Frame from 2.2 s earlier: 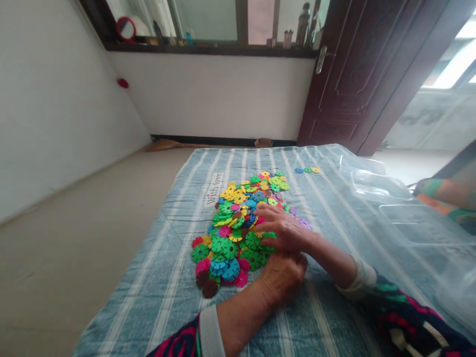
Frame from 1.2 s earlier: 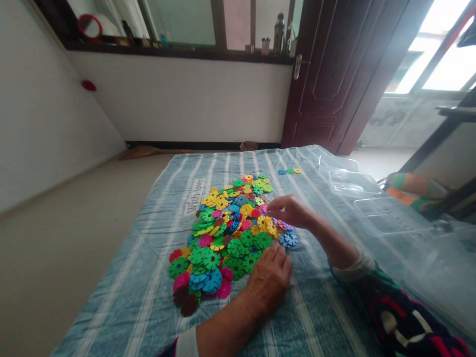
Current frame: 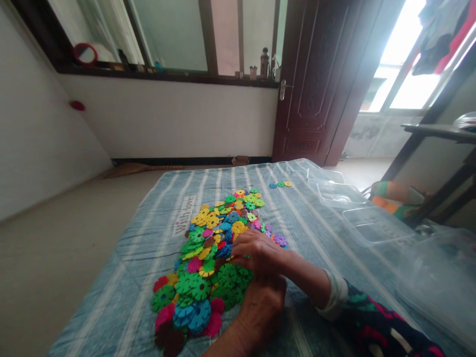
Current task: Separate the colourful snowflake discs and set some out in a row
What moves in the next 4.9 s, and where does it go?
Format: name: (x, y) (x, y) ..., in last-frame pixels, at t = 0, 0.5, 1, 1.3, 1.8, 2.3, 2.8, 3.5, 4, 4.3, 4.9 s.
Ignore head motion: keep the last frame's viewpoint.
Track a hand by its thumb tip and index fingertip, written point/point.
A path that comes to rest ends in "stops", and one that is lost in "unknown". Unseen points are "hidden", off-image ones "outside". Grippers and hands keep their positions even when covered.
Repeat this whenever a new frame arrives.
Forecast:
yellow snowflake disc: hidden hidden hidden hidden hidden (265, 243) (265, 243) (276, 216) (267, 230) (271, 222) (288, 215)
right hand: (234, 260)/(236, 261) (278, 194)/(280, 184) (278, 192)/(281, 189) (277, 192)/(281, 191) (280, 196)/(285, 197) (274, 221)/(275, 219) (268, 256)/(260, 239) (272, 223)/(273, 215) (267, 237)/(258, 225) (269, 231)/(266, 218) (267, 235)/(265, 229)

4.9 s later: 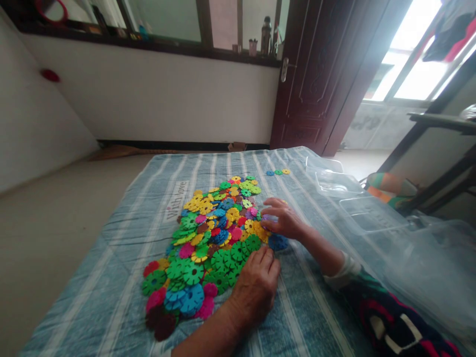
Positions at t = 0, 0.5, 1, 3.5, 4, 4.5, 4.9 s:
yellow snowflake disc: (285, 203) (285, 203) (285, 203) (283, 170) stops
right hand: (261, 223)/(259, 216) (252, 228)/(247, 220) (251, 215)/(252, 217) (283, 174)/(280, 166) (284, 175)/(280, 165) (286, 179)/(284, 170) (275, 205)/(269, 202)

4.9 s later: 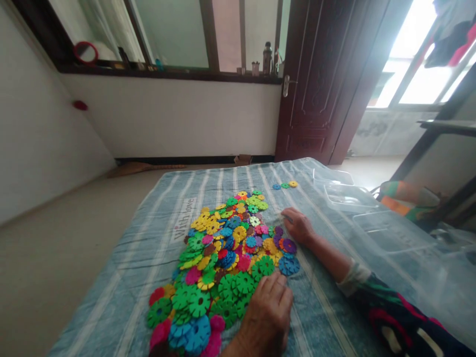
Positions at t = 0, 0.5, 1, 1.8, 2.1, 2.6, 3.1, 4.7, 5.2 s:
yellow snowflake disc: (239, 234) (239, 234) (239, 234) (240, 233) (239, 233) (242, 231) (244, 230) (292, 180) (292, 181)
left hand: (283, 303)/(293, 294) (286, 308)/(293, 295) (288, 313)/(293, 301) (283, 308)/(293, 295) stops
right hand: (285, 220)/(278, 216) (270, 233)/(263, 233) (243, 235)/(236, 235) (238, 240)/(237, 231) (237, 240)/(240, 234) (238, 239)/(241, 229) (245, 227)/(244, 228) (293, 182)/(293, 172) (292, 183)/(292, 172)

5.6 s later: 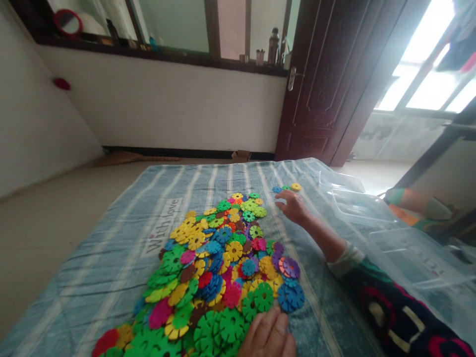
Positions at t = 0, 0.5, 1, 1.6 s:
right hand: (277, 203)/(273, 199) (257, 220)/(252, 222) (246, 221)/(249, 223) (246, 219)/(250, 221)

